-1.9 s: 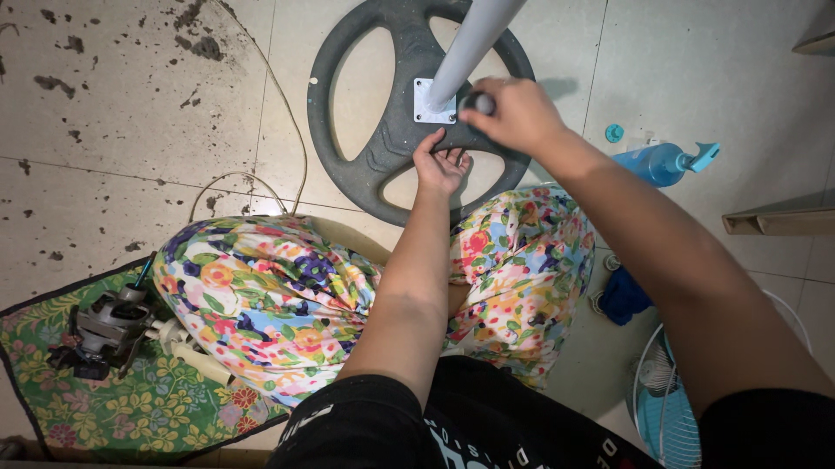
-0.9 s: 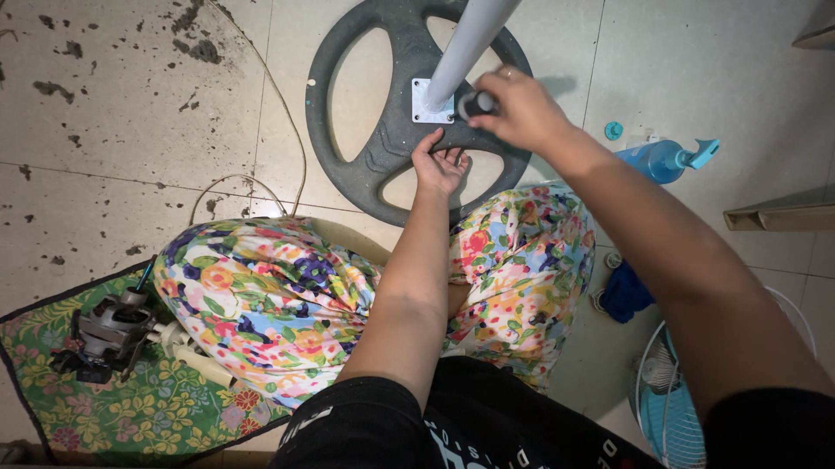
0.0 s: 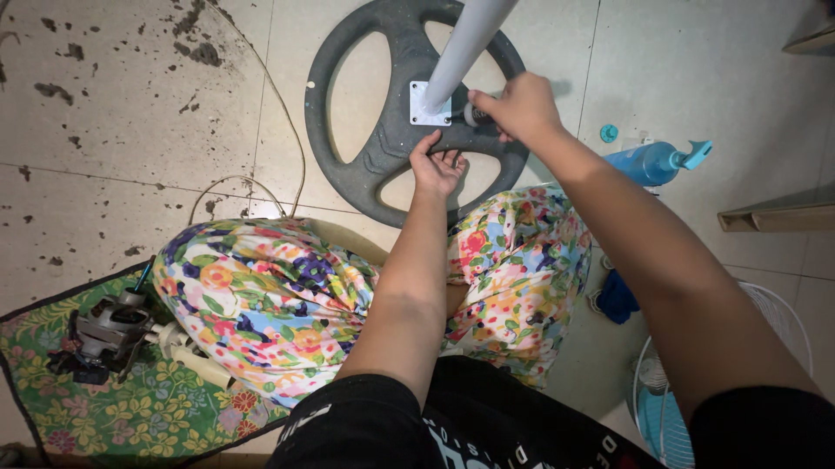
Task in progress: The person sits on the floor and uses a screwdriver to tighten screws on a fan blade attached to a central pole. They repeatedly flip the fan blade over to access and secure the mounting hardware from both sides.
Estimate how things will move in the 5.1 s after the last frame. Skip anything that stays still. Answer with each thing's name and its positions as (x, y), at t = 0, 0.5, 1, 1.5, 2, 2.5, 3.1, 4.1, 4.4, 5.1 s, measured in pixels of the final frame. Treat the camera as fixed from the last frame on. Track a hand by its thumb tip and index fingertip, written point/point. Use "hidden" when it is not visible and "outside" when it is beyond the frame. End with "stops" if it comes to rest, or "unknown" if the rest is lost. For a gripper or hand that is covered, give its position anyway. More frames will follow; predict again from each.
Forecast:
stubby black and grey screwdriver: (474, 113) (457, 114) (454, 120) (473, 115) (460, 117) (484, 114) (472, 109) (471, 105) (471, 112) (465, 114)
right hand: (469, 103)/(500, 116) (469, 128)/(456, 108) (457, 135)/(450, 110) (468, 103)/(501, 118) (478, 130)/(451, 117) (481, 112)/(497, 97) (474, 124)/(468, 92) (457, 118)/(481, 99) (463, 130)/(466, 101) (461, 103)/(494, 110)

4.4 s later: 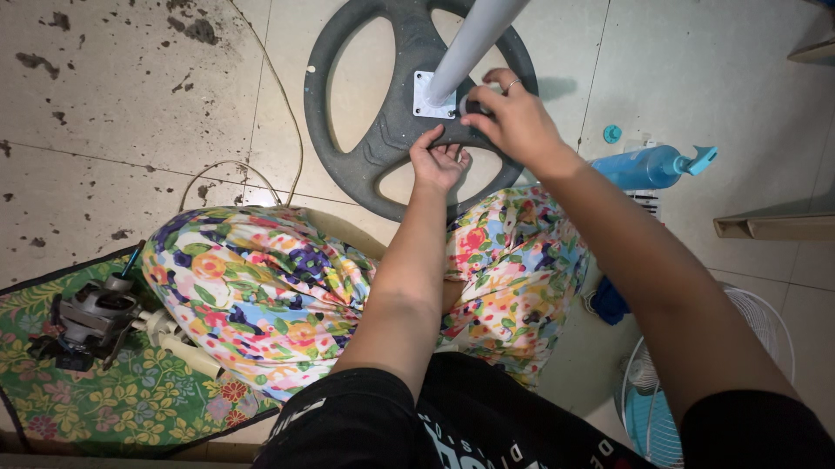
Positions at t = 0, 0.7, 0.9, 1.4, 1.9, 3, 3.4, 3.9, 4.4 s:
dark round fan base with grey pole: (421, 104) (421, 103) (420, 105) (424, 105) (418, 106) (336, 20) (311, 50) (447, 61) (592, 156)
stubby black and grey screwdriver: (475, 106) (468, 107) (477, 97) (522, 72) (496, 83) (514, 144) (487, 121) hidden hidden
left hand: (437, 129)/(443, 129) (437, 128)/(441, 131) (436, 128)/(441, 131) (437, 131)/(443, 132) (428, 133)/(430, 137) (375, 78)/(352, 58) (334, 111)/(322, 80) (404, 224)/(411, 214) (543, 288)/(538, 313)
right hand: (466, 124)/(471, 94) (464, 96)/(498, 105) (468, 96)/(496, 88) (497, 108)/(489, 58) (513, 95)/(498, 60) (533, 141)/(515, 126) (511, 122)/(478, 98) (507, 193)/(492, 183) (603, 206)/(583, 189)

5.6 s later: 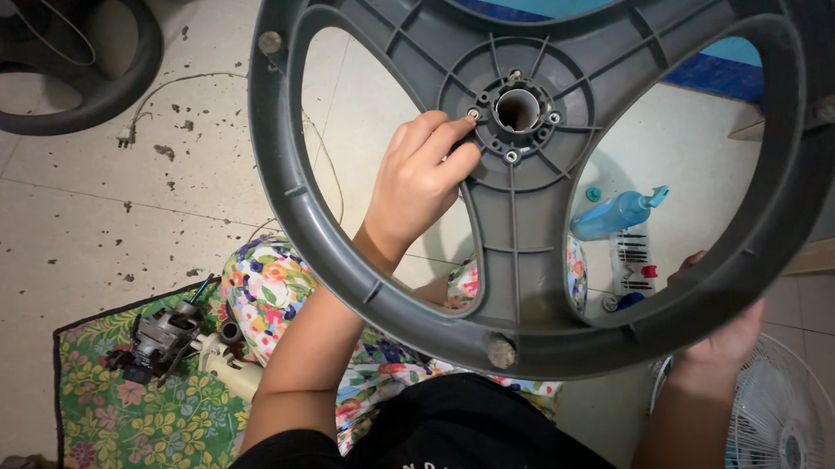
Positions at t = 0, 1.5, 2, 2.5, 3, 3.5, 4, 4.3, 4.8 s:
dark round fan base with grey pole: (519, 115) (434, 50) (296, 30) (369, 126) (433, 177) stops
stubby black and grey screwdriver: hidden (489, 247) (576, 177) (630, 43) (492, 59) (480, 177) (467, 166) (454, 171) (460, 163)
left hand: (460, 159)/(466, 152) (412, 95)/(396, 75) (337, 75)/(320, 77) (379, 144)/(379, 141) (425, 187)/(431, 187) (440, 198)/(446, 197) stops
right hand: (755, 287)/(730, 273) (502, 235)/(491, 228) (579, 169)/(597, 154) (619, 23)/(648, 2) (485, 56)/(498, 26) (476, 189)/(482, 167) (465, 178)/(467, 152) (460, 181)/(451, 157) (459, 176)/(459, 155)

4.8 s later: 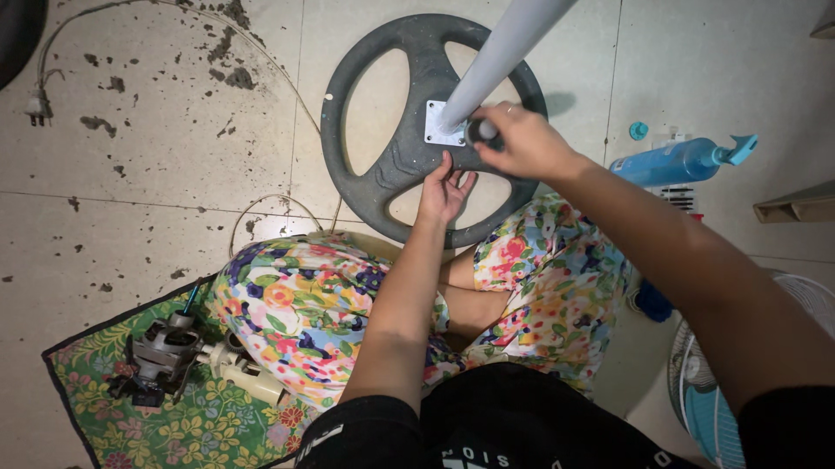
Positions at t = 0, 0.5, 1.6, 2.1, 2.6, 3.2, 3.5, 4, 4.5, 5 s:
right hand: (479, 149)/(477, 118) (481, 135)/(494, 118) (508, 154)/(467, 147) (468, 130)/(498, 142) (500, 146)/(466, 136) (495, 149)/(468, 133) (498, 149)/(468, 132) (474, 154)/(470, 123) (458, 132)/(483, 121) (491, 147)/(468, 129)

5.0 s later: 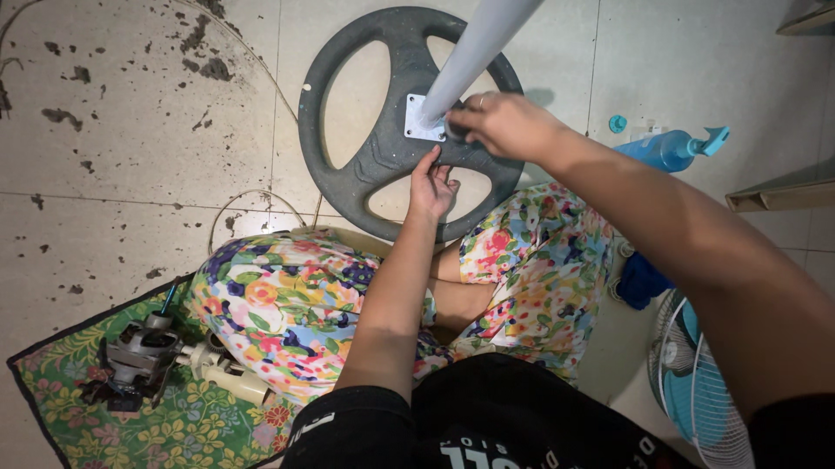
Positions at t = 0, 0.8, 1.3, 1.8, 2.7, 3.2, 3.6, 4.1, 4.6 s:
right hand: (474, 138)/(451, 121) (486, 141)/(448, 130) (454, 127)/(482, 129) (477, 140)/(449, 126) (471, 138)/(445, 122) (467, 116)/(494, 135) (474, 143)/(455, 121) (480, 136)/(464, 111) (476, 135)/(466, 106)

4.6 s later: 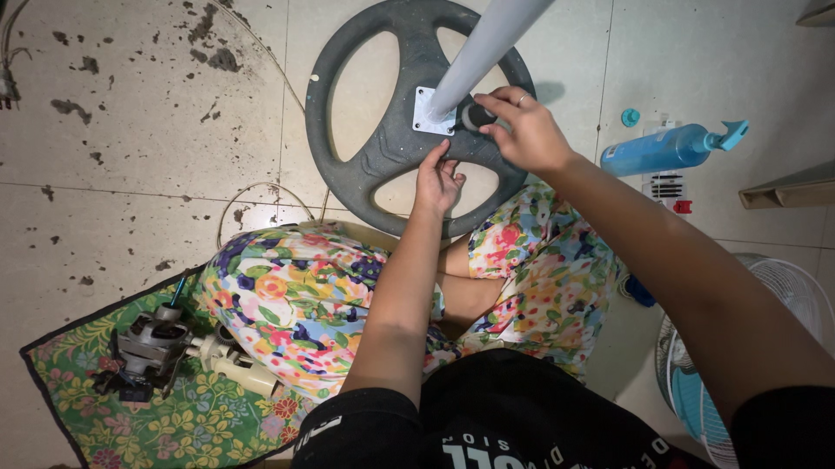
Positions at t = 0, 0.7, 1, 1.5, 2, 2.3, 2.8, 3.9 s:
right hand: (487, 130)/(477, 100) (453, 129)/(469, 105) (459, 127)/(480, 107) (468, 131)/(485, 109) (486, 138)/(463, 120) (464, 139)/(467, 107) (457, 107)/(486, 129) (447, 128)/(467, 103)

